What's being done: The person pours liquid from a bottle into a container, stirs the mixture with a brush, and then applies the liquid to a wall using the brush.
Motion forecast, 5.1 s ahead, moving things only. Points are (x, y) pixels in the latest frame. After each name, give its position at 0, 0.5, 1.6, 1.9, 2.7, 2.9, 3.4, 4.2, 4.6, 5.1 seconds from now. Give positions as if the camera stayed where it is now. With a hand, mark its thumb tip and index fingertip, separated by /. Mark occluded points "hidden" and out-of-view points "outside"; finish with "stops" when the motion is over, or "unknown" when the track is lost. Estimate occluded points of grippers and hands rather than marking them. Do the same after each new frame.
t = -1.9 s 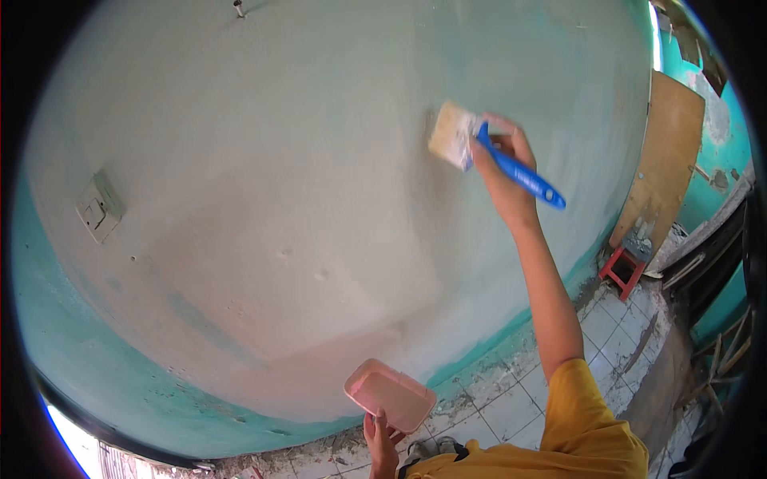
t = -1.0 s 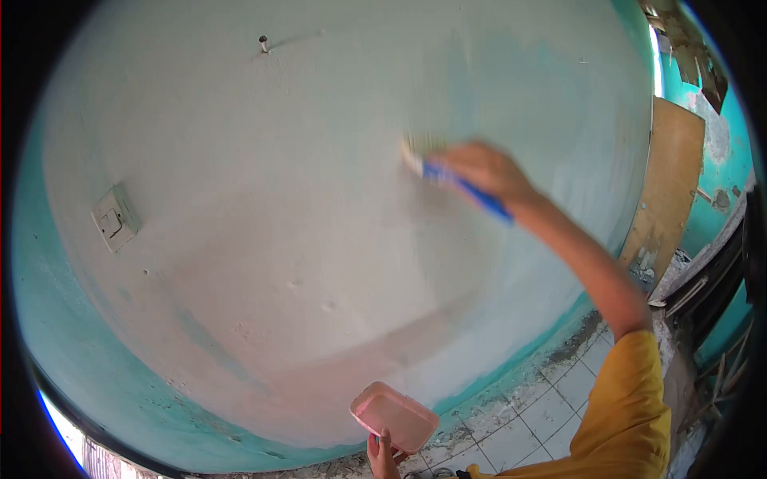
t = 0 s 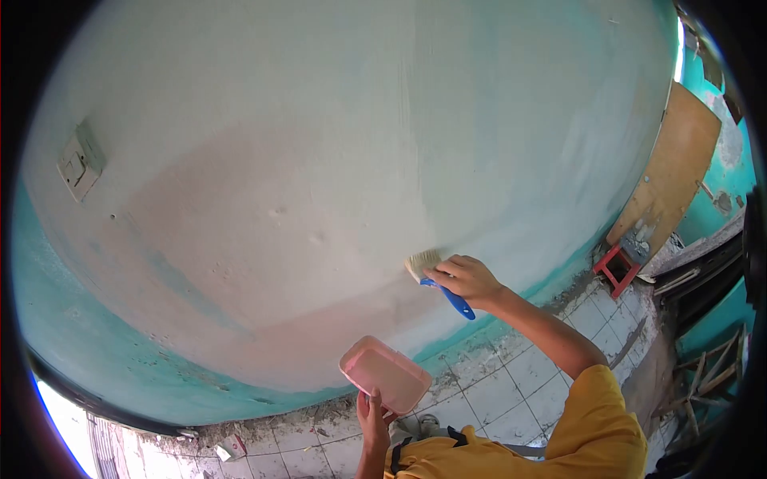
blue-handled paintbrush: (437, 284) (442, 208) (441, 246) (435, 260) (431, 299) (439, 286) (434, 310) (442, 311) (489, 269) (472, 303)
left hand: (374, 390)/(371, 383) (368, 393)/(366, 385) (365, 395)/(363, 389) (364, 396)/(363, 389) (366, 397)/(365, 390) (365, 397)/(364, 390) (367, 398)/(367, 391) (367, 395)/(366, 389) (371, 392)/(370, 385) (366, 375)/(367, 368)
right hand: (445, 281)/(429, 269) (444, 206)/(431, 187) (438, 244)/(423, 230) (435, 258)/(424, 243) (434, 300)/(423, 288) (441, 284)/(424, 273) (438, 309)/(425, 298) (437, 312)/(433, 298) (494, 258)/(495, 252) (474, 293)/(476, 291)

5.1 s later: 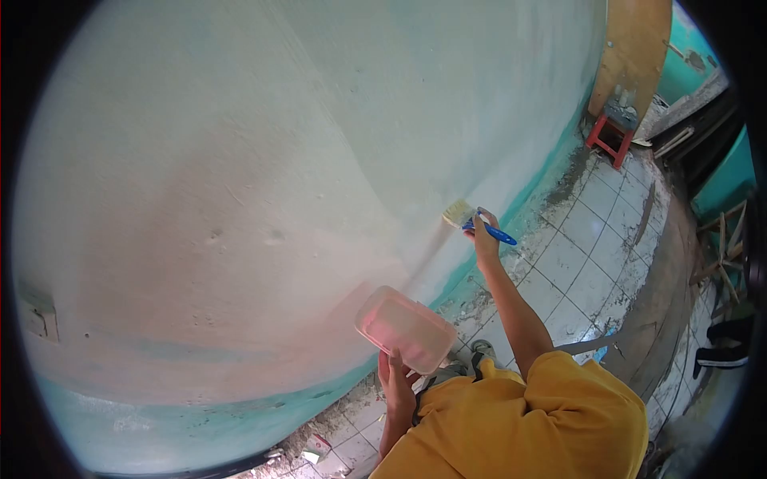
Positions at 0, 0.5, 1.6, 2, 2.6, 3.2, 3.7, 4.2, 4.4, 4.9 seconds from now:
blue-handled paintbrush: (477, 223) (468, 192) (450, 191) (453, 245) (447, 252) (436, 246) (405, 174) (416, 230) (386, 191) (404, 229)
pink plastic container: (405, 329) (402, 330) (410, 358) (409, 358) (409, 357) (407, 358) (389, 360) (382, 365) stops
left hand: (392, 351)/(392, 339) (388, 350)/(387, 338) (400, 380)/(398, 368) (399, 381)/(397, 368) (401, 381)/(397, 369) (397, 381)/(397, 367) (377, 382)/(379, 366) (369, 386)/(373, 370) stops
right hand: (475, 213)/(477, 209) (468, 180)/(471, 170) (443, 177)/(450, 165) (450, 232)/(457, 224) (444, 239)/(451, 231) (433, 235)/(440, 225) (395, 158)/(404, 139) (407, 214)/(417, 203) (377, 171)/(389, 151) (390, 217)/(403, 201)

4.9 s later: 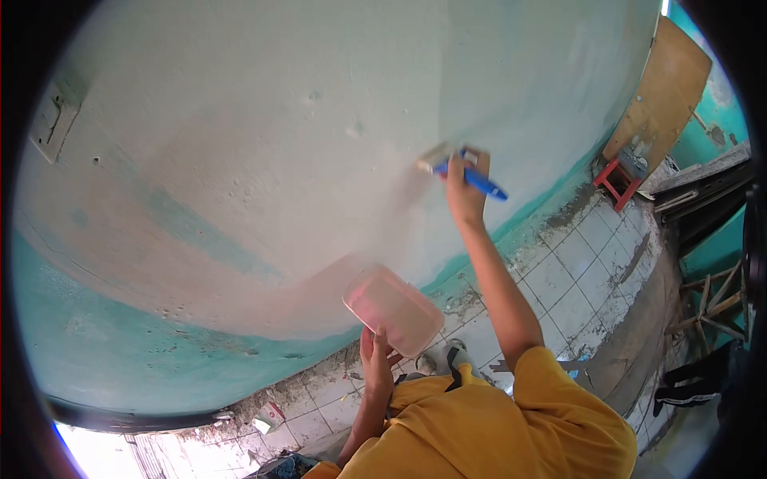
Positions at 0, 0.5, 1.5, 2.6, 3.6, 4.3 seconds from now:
blue-handled paintbrush: (459, 171) (459, 223) (441, 312) (479, 152) (455, 179) (447, 195)
right hand: (453, 155)/(462, 149) (457, 209)/(461, 205) (423, 306)/(424, 298) (479, 137)/(477, 132) (457, 159)/(463, 161) (451, 181)/(457, 179)

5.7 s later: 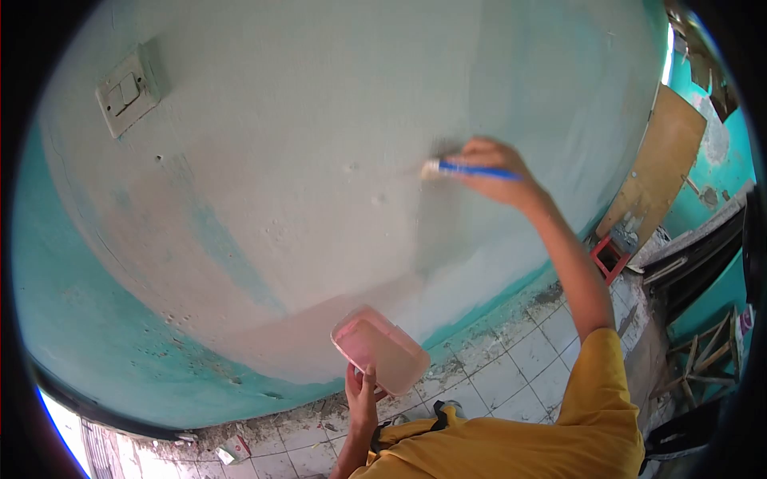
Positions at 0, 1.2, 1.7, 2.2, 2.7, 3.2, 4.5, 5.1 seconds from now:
blue-handled paintbrush: (465, 170) (467, 172) (492, 21) (496, 46) (487, 146) (483, 133) (459, 181) (467, 194)
pink plastic container: (380, 350) (437, 351) (429, 337) (428, 334) (429, 328) (433, 327) (424, 344) (410, 360)
left hand: (368, 366)/(362, 356) (437, 369)/(422, 364) (426, 356)/(411, 352) (425, 351)/(411, 347) (425, 346)/(412, 343) (428, 343)/(416, 341) (422, 361)/(410, 358) (406, 378)/(395, 372)
right hand: (456, 173)/(449, 163) (472, 163)/(456, 152) (494, 29)/(481, 9) (490, 49)/(480, 38) (485, 148)/(472, 134) (484, 137)/(468, 115) (460, 178)/(448, 157) (461, 189)/(452, 171)

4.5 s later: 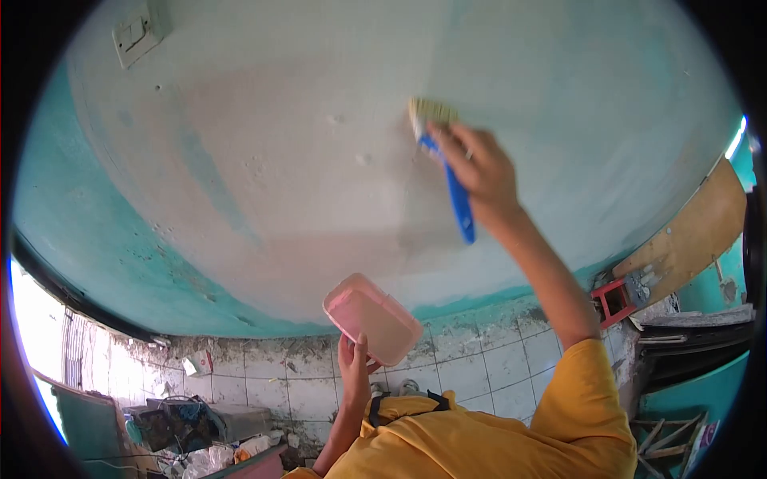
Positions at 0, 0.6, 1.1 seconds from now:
blue-handled paintbrush: (441, 160) (449, 177) (407, 285)
pink plastic container: (373, 319) (354, 329) (348, 330)
left hand: (361, 335)/(357, 327) (340, 345)/(339, 335) (333, 343)/(333, 337)
right hand: (445, 157)/(433, 130) (446, 171)/(436, 148) (409, 285)/(399, 271)

